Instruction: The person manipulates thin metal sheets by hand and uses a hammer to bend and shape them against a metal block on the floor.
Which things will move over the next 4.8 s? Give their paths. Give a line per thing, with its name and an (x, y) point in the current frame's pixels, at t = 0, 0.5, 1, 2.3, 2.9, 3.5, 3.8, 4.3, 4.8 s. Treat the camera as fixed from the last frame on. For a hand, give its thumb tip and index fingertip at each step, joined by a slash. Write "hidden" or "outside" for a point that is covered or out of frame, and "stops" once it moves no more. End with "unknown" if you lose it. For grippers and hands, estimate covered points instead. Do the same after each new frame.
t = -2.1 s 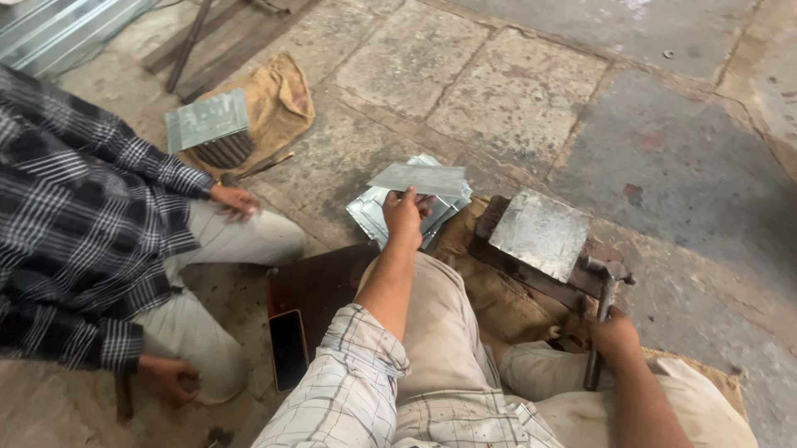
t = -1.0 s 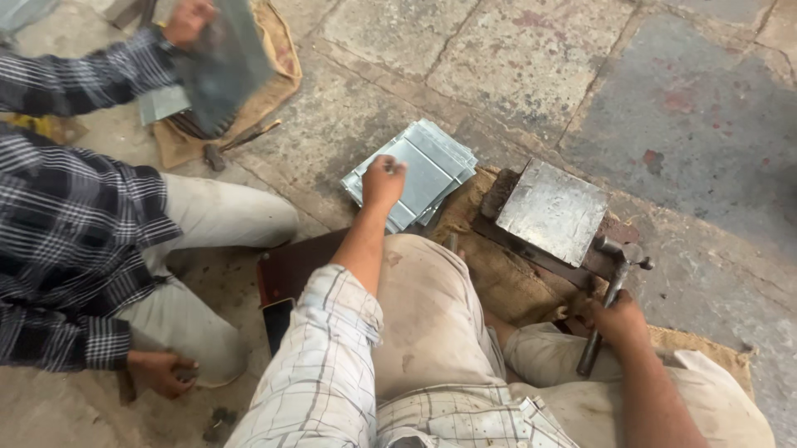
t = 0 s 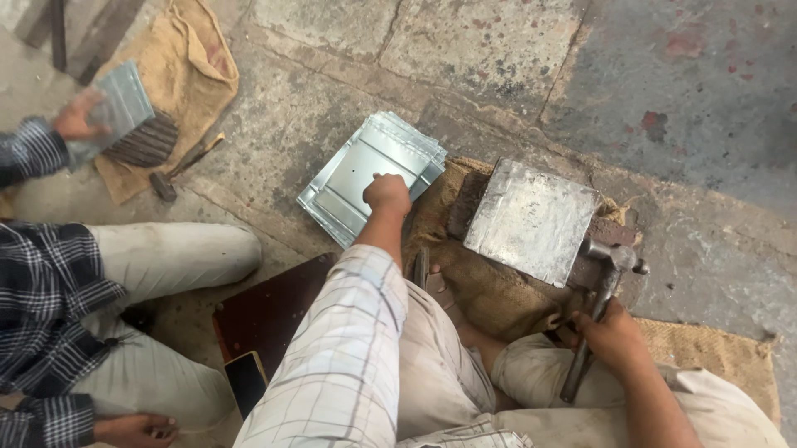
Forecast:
ball-peen hammer: (599, 309) (585, 286) (575, 276) (572, 279) (581, 280) (584, 282) (602, 287) (698, 291) (623, 258)
ridged metal sheet with a hole: (365, 180) (381, 163) (450, 168) (502, 218) (501, 217) (495, 209) (474, 189) (498, 198) (500, 197)
left hand: (398, 201)/(395, 191) (341, 143)/(343, 138) (387, 140)/(393, 146) (486, 247)/(478, 202) (475, 257)/(431, 199) (447, 223)/(435, 220) (419, 184)/(421, 171) (474, 185)/(423, 172) (476, 182)/(424, 167)
right hand: (579, 315)/(591, 311) (564, 297)/(577, 295) (556, 286)/(573, 272) (551, 288)/(566, 281) (560, 288)/(579, 277) (564, 292)/(579, 281) (590, 278)/(589, 283) (655, 319)/(681, 312) (612, 297)/(640, 268)

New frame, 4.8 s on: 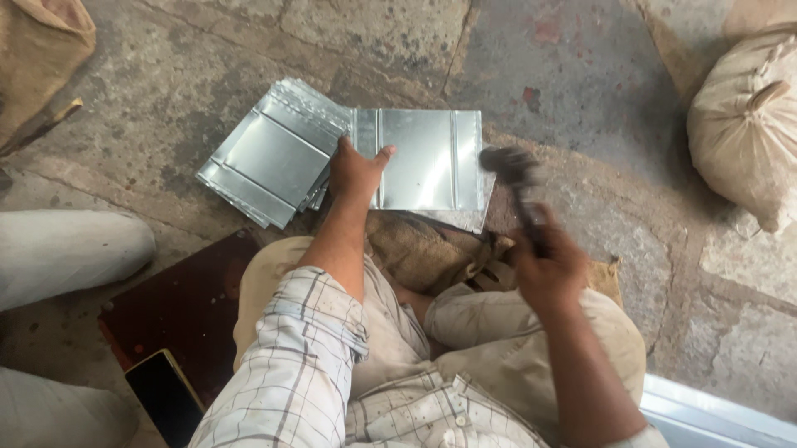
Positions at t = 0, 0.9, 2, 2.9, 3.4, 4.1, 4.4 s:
ball-peen hammer: (526, 202) (722, 316) (674, 150) (485, 216) (480, 226) (480, 236) (684, 160)
ridged metal sheet with a hole: (420, 159) (421, 159) (420, 160) (420, 160) (416, 160) (418, 164) (420, 189)
left hand: (395, 148)/(341, 137) (395, 150)/(346, 133) (396, 149)/(346, 132) (396, 148)/(347, 131) (394, 148)/(346, 132) (396, 149)/(352, 129) (396, 166)/(359, 135)
right hand: (520, 235)/(538, 209) (672, 297)/(663, 272) (629, 223)/(630, 206) (501, 229)/(506, 209) (487, 243)/(497, 224) (483, 259)/(494, 241) (634, 225)/(627, 214)

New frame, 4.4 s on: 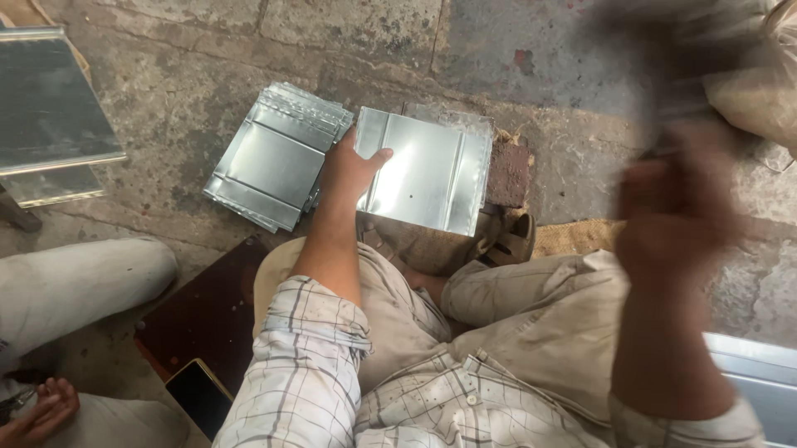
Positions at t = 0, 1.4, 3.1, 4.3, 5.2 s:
ball-peen hammer: (679, 100) hidden (489, 188) (734, 228) (490, 185)
ridged metal sheet with a hole: (418, 172) (433, 170) (422, 171) (418, 156) (418, 152)
left hand: (391, 153)/(351, 127) (397, 151)/(359, 127) (391, 152)/(353, 128) (387, 140)/(350, 128) (385, 137)/(349, 125)
right hand: (633, 177)/(626, 166) (587, 122)/(599, 89) (500, 201)/(505, 186) (693, 208)/(689, 193) (500, 218)/(511, 193)

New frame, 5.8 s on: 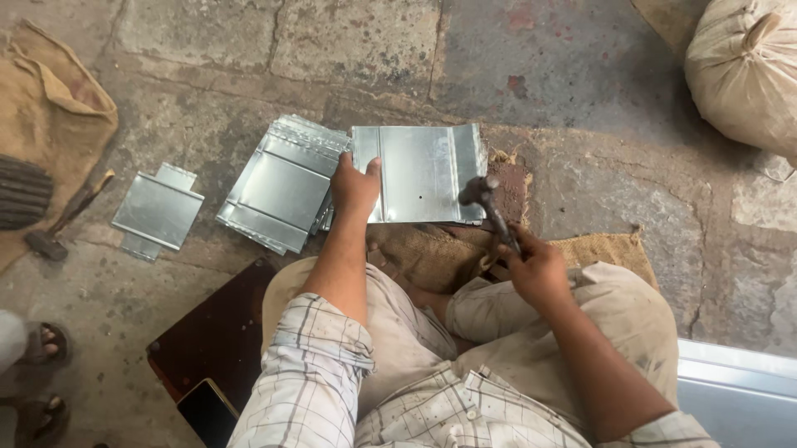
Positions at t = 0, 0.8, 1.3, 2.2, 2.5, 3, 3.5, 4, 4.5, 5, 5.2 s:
ball-peen hammer: (494, 219) (528, 243) (526, 244) (533, 220) (717, 178) (488, 218) (698, 278) (734, 211) (557, 158) (486, 216) (625, 142)
ridged metal sheet with a hole: (417, 173) (438, 199) (413, 183) (426, 184) (411, 159) (410, 158) (415, 158) (419, 163) stops
left hand: (378, 161)/(351, 156) (413, 156)/(387, 118) (354, 149)/(351, 147) (386, 172)/(376, 168) (369, 154)/(341, 144) (370, 151)/(338, 140) (375, 150)/(346, 140) (378, 153)/(351, 140) stops
right hand: (503, 251)/(510, 233) (512, 241)/(515, 241) (509, 238)/(515, 241) (522, 238)/(528, 229) (633, 210)/(652, 193) (496, 230)/(503, 226) (627, 236)/(643, 219) (709, 200)/(719, 187) (560, 209)/(560, 207) (496, 245)/(501, 237) (590, 198)/(591, 193)

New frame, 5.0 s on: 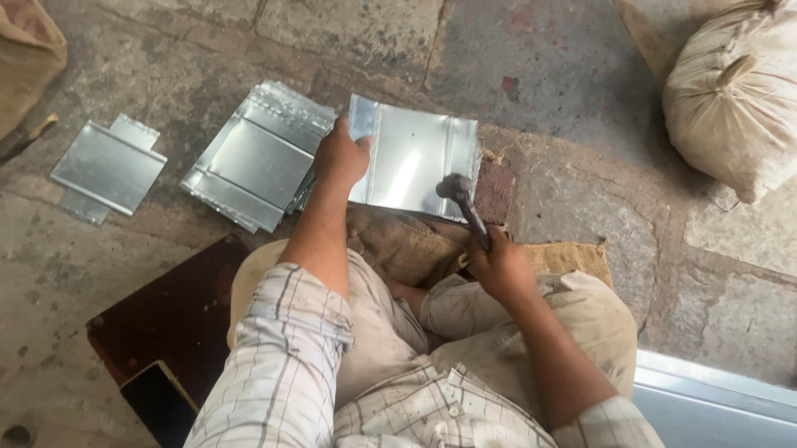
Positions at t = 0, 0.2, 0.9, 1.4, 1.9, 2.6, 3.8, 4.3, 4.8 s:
ball-peen hammer: (471, 214) (621, 158) (716, 198) (504, 185) (495, 210) (470, 204) (635, 254) (753, 241) (555, 132)
ridged metal sheet with a hole: (412, 157) (412, 158) (412, 161) (413, 165) (414, 169) (407, 173) stops
right hand: (478, 244)/(483, 237) (581, 208)/(582, 203) (634, 207)/(638, 203) (507, 225)/(512, 225) (491, 235)/(498, 228) (481, 234)/(489, 223) (552, 193)/(571, 178) (685, 194)/(702, 209) (541, 186)/(546, 183)

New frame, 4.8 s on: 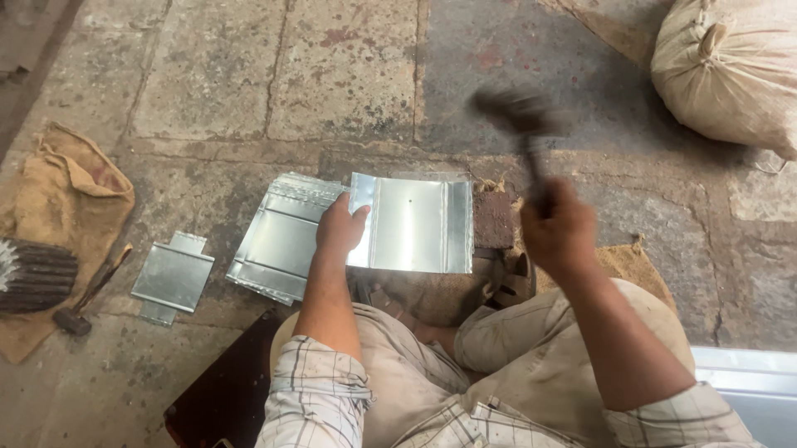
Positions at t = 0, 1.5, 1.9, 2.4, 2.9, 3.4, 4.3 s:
ball-peen hammer: (529, 152) (538, 158) (521, 230) (514, 246) (518, 250) (526, 217) (701, 222)
ridged metal sheet with a hole: (411, 224) (411, 224) (409, 223) (409, 200) (407, 190) (408, 205) (411, 203)
left hand: (366, 210)/(350, 197) (367, 208)/(352, 195) (358, 203)/(350, 205) (359, 225)/(359, 188) (351, 195)/(338, 205) (376, 195)/(346, 209) (383, 194)/(345, 206)
right hand: (533, 203)/(538, 200) (522, 194)/(529, 188) (516, 253)/(514, 263) (507, 260)/(511, 266) (508, 258)/(510, 265) (530, 247)/(531, 246) (623, 243)/(612, 236)

